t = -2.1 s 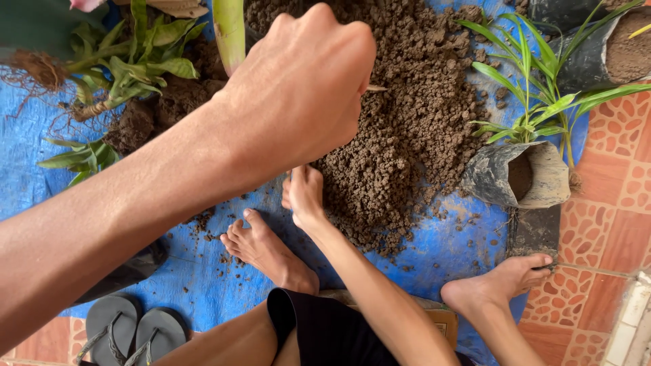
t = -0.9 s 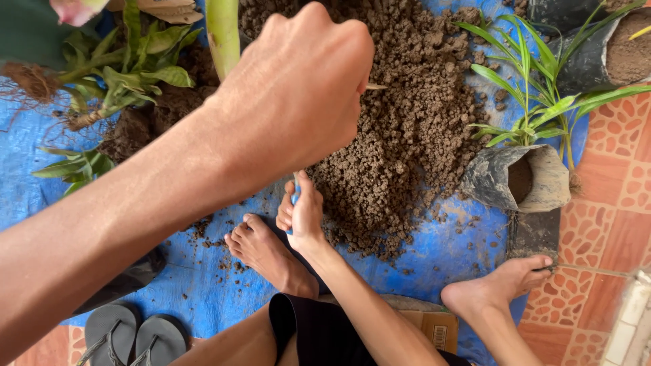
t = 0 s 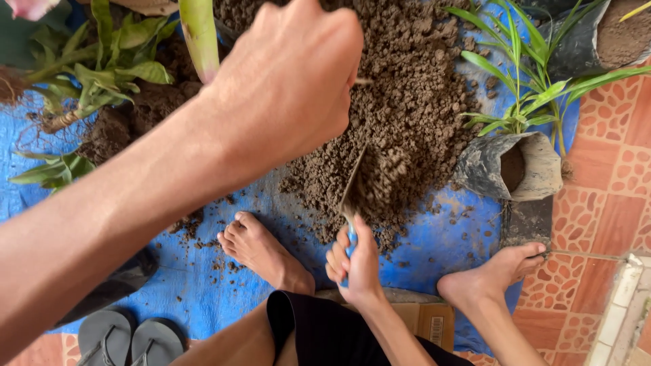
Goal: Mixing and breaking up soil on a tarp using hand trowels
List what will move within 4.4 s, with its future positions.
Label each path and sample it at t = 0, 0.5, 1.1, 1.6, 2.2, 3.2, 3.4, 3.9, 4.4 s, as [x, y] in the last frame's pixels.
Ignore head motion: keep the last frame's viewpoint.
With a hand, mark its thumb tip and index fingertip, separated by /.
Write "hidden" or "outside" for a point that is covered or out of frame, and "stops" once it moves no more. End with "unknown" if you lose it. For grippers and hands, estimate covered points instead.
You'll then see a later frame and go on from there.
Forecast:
blue-handled trowel: [349, 211] [418, 140] [394, 151] [431, 187] [398, 191] [389, 181] [382, 187] [393, 185] [369, 207]
narrow trowel with yellowish handle: [360, 81] [290, 84] [261, 147] [285, 152] [281, 159] [281, 175] [282, 176] [280, 177] [279, 183]
left hand: [327, 79]/[321, 77] [263, 89]/[261, 91] [246, 165]/[253, 149] [277, 168]/[278, 157] [273, 175]/[271, 162] [274, 190]/[272, 179] [273, 192]/[271, 179] [267, 197]/[266, 180] [267, 199]/[265, 183]
right hand: [358, 216]/[347, 242] [418, 163]/[422, 178] [399, 169]/[413, 184] [426, 211]/[415, 237] [391, 210]/[397, 220] [392, 187]/[396, 218] [377, 207]/[383, 216] [391, 211]/[391, 226] [373, 218]/[372, 246]

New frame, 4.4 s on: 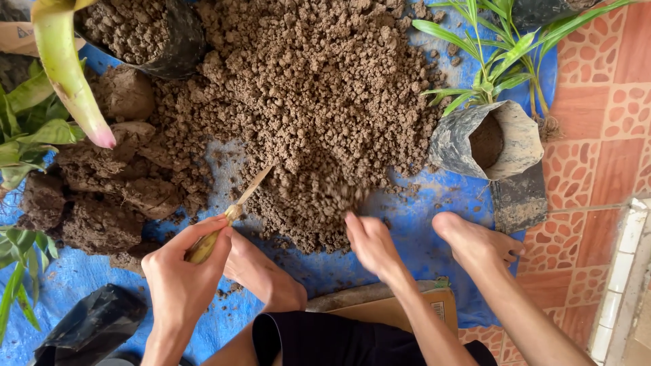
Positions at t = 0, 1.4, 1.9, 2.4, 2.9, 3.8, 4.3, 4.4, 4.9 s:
blue-handled trowel: [346, 206] [354, 192] [369, 173] [341, 231] [410, 210] [389, 221] [351, 180] [353, 186] [348, 227]
narrow trowel with yellowish handle: [233, 212] [226, 226] [231, 215] [231, 214] [232, 221] [232, 211] stops
left hand: [222, 233]/[217, 216] [219, 251]/[210, 238] [226, 238]/[217, 226] [226, 236]/[217, 224] [226, 239]/[216, 225] [224, 232]/[216, 219] stops
right hand: [352, 218]/[356, 247] [359, 228]/[354, 223] [372, 188]/[376, 207] [354, 255]/[358, 254] [406, 230]/[439, 243] [408, 219]/[459, 231] [354, 189]/[367, 214] [356, 199]/[364, 216] [353, 250]/[359, 245]

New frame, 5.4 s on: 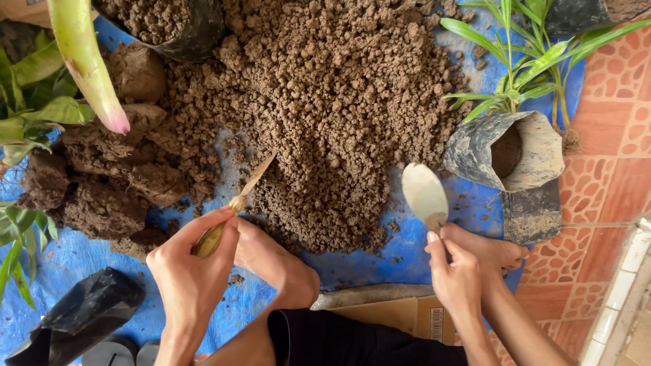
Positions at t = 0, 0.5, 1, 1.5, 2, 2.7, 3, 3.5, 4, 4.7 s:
blue-handled trowel: [431, 210] [367, 184] [381, 223] [369, 139] [367, 194] [424, 202] [348, 195] [421, 194] [326, 159] [385, 143]
narrow trowel with yellowish handle: [237, 204] [235, 207] [232, 211] [226, 180] [240, 208] [212, 225] [218, 220] [197, 181] [210, 182] [217, 158]
left hand: [228, 224]/[221, 210] [227, 227]/[220, 212] [222, 232]/[215, 215] [210, 200]/[210, 187] [225, 233]/[224, 213] [195, 249]/[191, 228] [201, 241]/[199, 221] [186, 201]/[180, 186] [195, 203]/[197, 193] [204, 179]/[202, 164]
right hand: [426, 238]/[423, 250] [374, 191]/[376, 193] [395, 252]/[399, 255] [377, 150]/[391, 167] [382, 205]/[387, 203] [429, 221]/[436, 247] [356, 206]/[364, 219] [456, 229]/[483, 239] [339, 176]/[350, 176] [390, 157]/[394, 171]

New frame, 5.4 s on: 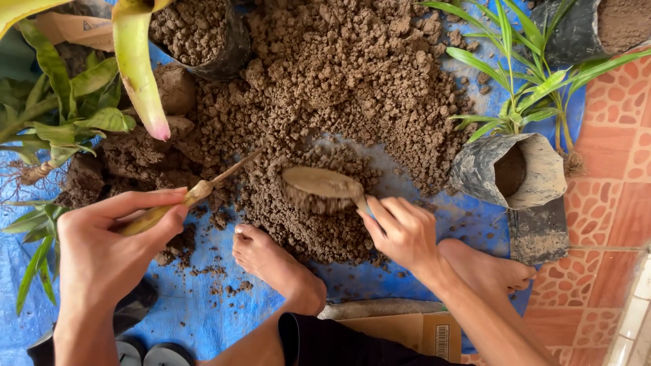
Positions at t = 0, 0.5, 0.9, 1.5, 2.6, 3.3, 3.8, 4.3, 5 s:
blue-handled trowel: [348, 191] [428, 203] [347, 137] [350, 204] [347, 184] [359, 140] [321, 171] [377, 234] [353, 208]
narrow trowel with yellowish handle: [200, 190] [274, 205] [182, 192] [219, 185] [207, 193] [158, 202] [183, 207] [216, 211] [213, 213]
left hand: [182, 218]/[179, 193] [259, 227]/[264, 207] [171, 210]/[166, 192] [204, 207]/[202, 183] [194, 216]/[195, 198] [145, 228]/[137, 207] [172, 232]/[167, 215] [202, 237]/[198, 216] [199, 237]/[194, 216]
right hand: [367, 207]/[368, 199] [437, 231]/[442, 228] [351, 141]/[357, 146] [368, 230]/[367, 216] [361, 196]/[365, 193] [375, 152]/[388, 171] [333, 171]/[350, 173] [405, 242]/[408, 247] [368, 230]/[370, 231]

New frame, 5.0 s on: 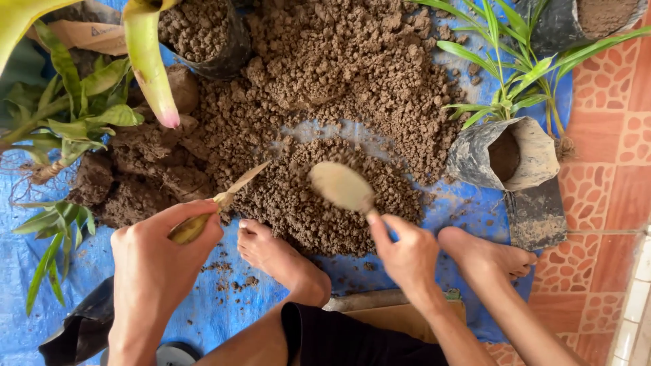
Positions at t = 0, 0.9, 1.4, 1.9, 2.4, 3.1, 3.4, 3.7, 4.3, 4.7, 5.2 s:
blue-handled trowel: [358, 199] [370, 131] [367, 184] [417, 226] [350, 163] [361, 145] [370, 174] [289, 120] [368, 126] [338, 157] [385, 237]
narrow trowel with yellowish handle: [223, 200] [210, 196] [219, 187] [259, 198] [254, 199] [191, 192] [179, 189] [178, 199] [192, 199] [207, 202] [235, 202]
left hand: [210, 223]/[204, 203] [199, 219]/[194, 200] [208, 208]/[203, 191] [245, 228]/[246, 204] [241, 219]/[239, 199] [177, 214]/[172, 196] [166, 213]/[161, 194] [168, 219]/[162, 200] [180, 222]/[174, 201] [198, 229]/[193, 209] [223, 229]/[220, 211]
right hand: [374, 220]/[376, 222] [378, 138]/[390, 151] [383, 181]/[390, 184] [428, 248]/[444, 255] [365, 184]/[379, 196] [381, 157]/[395, 161] [388, 182]/[397, 187] [315, 130]/[326, 135] [383, 139]/[402, 152] [361, 166]/[379, 169] [407, 256]/[416, 255]

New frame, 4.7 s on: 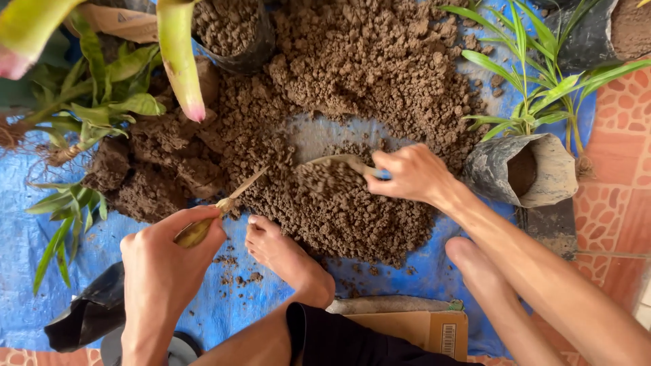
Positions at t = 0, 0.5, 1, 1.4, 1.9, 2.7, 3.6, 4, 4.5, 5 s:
blue-handled trowel: [352, 164] [396, 247] [379, 222] [385, 180] [379, 160] [442, 218] [374, 220] [451, 256] [385, 227] [391, 210]
narrow trowel with yellowish handle: [225, 205] [253, 207] [264, 205] [265, 207] [269, 206] [274, 210] [269, 215] [264, 218] [285, 207] [275, 202]
left hand: [215, 232]/[210, 211] [240, 233]/[238, 214] [250, 234]/[248, 212] [252, 232]/[251, 211] [256, 229]/[256, 210] [260, 233]/[259, 211] [257, 238]/[255, 218] [250, 243]/[247, 224] [273, 227]/[275, 211] [260, 228]/[259, 208]
right hand: [374, 173]/[393, 177] [417, 267]/[428, 267] [390, 237]/[401, 242] [390, 211]/[403, 224] [385, 190]/[391, 201] [446, 243]/[454, 258] [383, 234]/[390, 242] [454, 281]/[455, 295] [384, 239]/[388, 255] [389, 243]/[396, 246]

